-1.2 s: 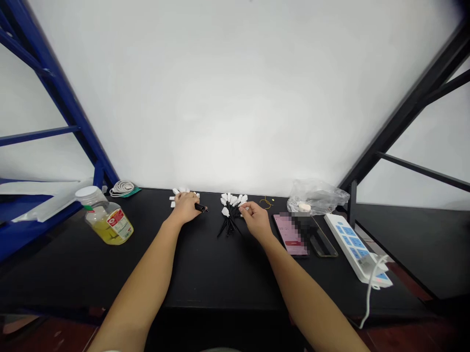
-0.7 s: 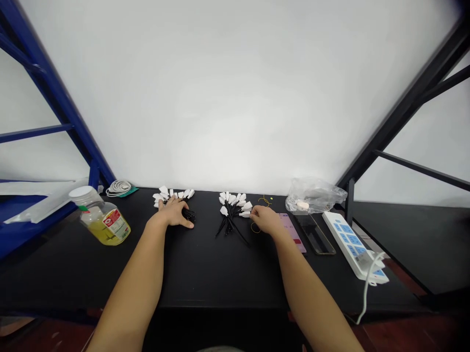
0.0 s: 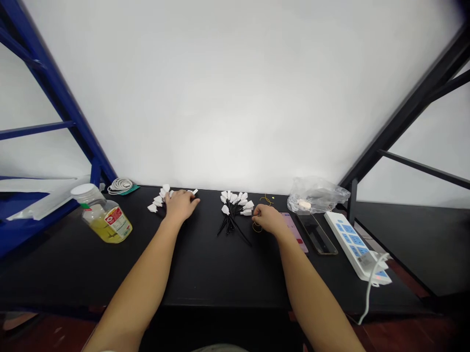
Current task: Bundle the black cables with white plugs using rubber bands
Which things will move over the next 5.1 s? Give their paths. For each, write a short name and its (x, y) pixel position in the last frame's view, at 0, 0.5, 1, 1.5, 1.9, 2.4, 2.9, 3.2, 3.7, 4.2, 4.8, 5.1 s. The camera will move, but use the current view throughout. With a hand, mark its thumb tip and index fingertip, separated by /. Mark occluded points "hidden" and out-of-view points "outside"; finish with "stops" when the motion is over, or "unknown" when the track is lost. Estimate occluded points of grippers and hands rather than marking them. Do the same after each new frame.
bundle of black cables with white plugs: (234, 211) (234, 211) (230, 207) (232, 209) (232, 209) (232, 209) (242, 217) stops
left hand: (199, 199)/(195, 200) (227, 215)/(233, 217) (226, 209)/(230, 208) (228, 211)/(233, 208) (218, 211)/(225, 207) (218, 202)/(218, 204) (242, 219)/(239, 223) (230, 211)/(233, 205) (220, 203)/(219, 205) (241, 226)/(238, 226) (218, 214)/(227, 213) (218, 214)/(225, 216)
right hand: (255, 218)/(256, 216) (245, 212)/(247, 214) (236, 213)/(235, 207) (252, 202)/(254, 215) (244, 207)/(248, 218) (243, 206)/(249, 217) (241, 209)/(239, 212) (241, 209)/(241, 213) (241, 209)/(243, 213) (238, 213)/(237, 214) (238, 211)/(239, 215) (236, 212)/(240, 218)

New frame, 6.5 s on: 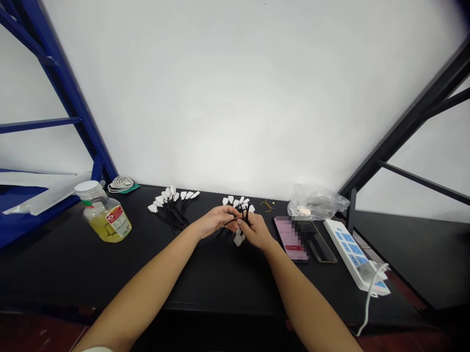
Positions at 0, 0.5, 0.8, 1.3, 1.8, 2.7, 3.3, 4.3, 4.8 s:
bundle of black cables with white plugs: (243, 224) (244, 225) (244, 225) (244, 224) (245, 223) (254, 222) (249, 222) (249, 222) (244, 223)
left hand: (235, 217)/(238, 216) (223, 213)/(224, 213) (216, 216)/(223, 215) (223, 225)/(223, 225) (215, 199)/(216, 201) (247, 238)/(246, 232) (238, 225)/(241, 223) (222, 204)/(226, 204) (233, 207)/(236, 205)
right hand: (239, 220)/(237, 225) (242, 217)/(243, 225) (240, 215)/(241, 224) (239, 216)/(242, 225) (242, 212)/(247, 223) (251, 209)/(250, 216) (245, 210)/(245, 216) (246, 210)/(244, 215) (238, 217)/(240, 222)

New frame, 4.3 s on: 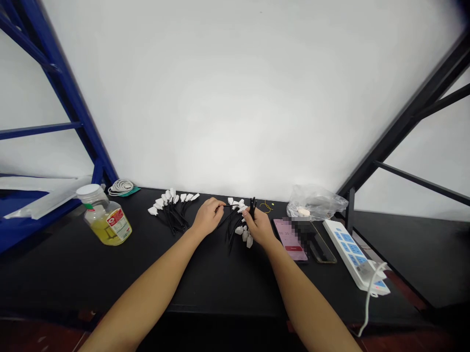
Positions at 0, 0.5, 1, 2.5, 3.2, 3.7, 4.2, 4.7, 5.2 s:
left hand: (222, 206)/(226, 206) (233, 208)/(236, 206) (235, 215)/(238, 215) (233, 209)/(235, 208) (228, 223)/(228, 217) (225, 218)/(228, 213) (236, 210)/(234, 216) (231, 230)/(233, 226) (224, 218)/(225, 219)
right hand: (245, 211)/(244, 216) (238, 219)/(239, 223) (246, 212)/(245, 216) (239, 217)/(239, 221) (244, 213)/(245, 219) (243, 215)/(243, 219) (238, 217)/(240, 220) (253, 208)/(251, 211) (240, 215)/(241, 220)

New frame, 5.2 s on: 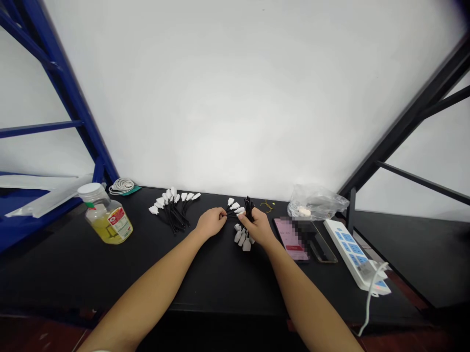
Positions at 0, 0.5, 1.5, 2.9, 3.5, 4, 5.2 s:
left hand: (225, 217)/(226, 218) (228, 208)/(234, 208) (242, 227)/(243, 213) (224, 223)/(223, 220) (231, 213)/(235, 212) (228, 203)/(230, 206) (225, 210)/(226, 207)
right hand: (241, 214)/(242, 218) (241, 216)/(241, 218) (239, 216)/(238, 212) (248, 208)/(248, 214) (239, 216)/(238, 211) (241, 215)/(242, 218) (244, 212)/(243, 211)

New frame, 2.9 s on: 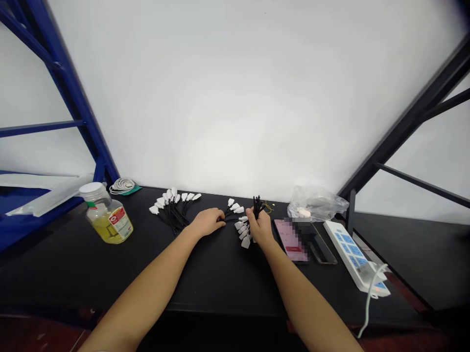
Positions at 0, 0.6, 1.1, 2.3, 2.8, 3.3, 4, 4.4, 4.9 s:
left hand: (224, 223)/(223, 220) (232, 213)/(235, 213) (229, 204)/(230, 207) (226, 211)/(227, 208) (237, 209)/(234, 206) (227, 221)/(224, 218) (230, 218)/(231, 212) (232, 207)/(232, 213) (217, 218)/(220, 208)
right hand: (248, 209)/(249, 215) (240, 216)/(239, 212) (241, 216)/(243, 218) (244, 213)/(243, 212) (234, 224)/(235, 217) (243, 214)/(242, 210) (240, 218)/(238, 212) (240, 220)/(239, 221) (245, 212)/(243, 209)

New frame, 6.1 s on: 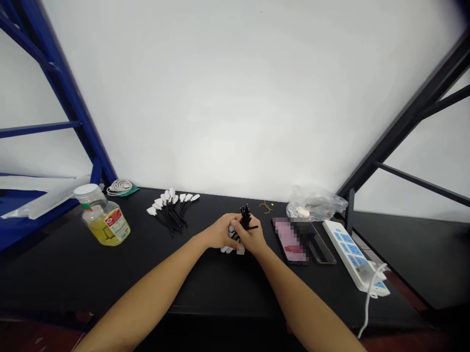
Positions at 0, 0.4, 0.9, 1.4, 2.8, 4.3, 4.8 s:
bundle of black cables with white plugs: (239, 230) (238, 230) (240, 232) (226, 226) (221, 222) (225, 223) (221, 220)
yellow rubber band: hidden hidden hidden hidden (250, 227) (238, 213) (231, 220)
right hand: (234, 222)/(235, 227) (235, 219)/(234, 218) (239, 228)/(239, 208) (244, 219)/(240, 213) (243, 219)/(246, 217) (233, 221)/(239, 202) (230, 227)/(231, 220)

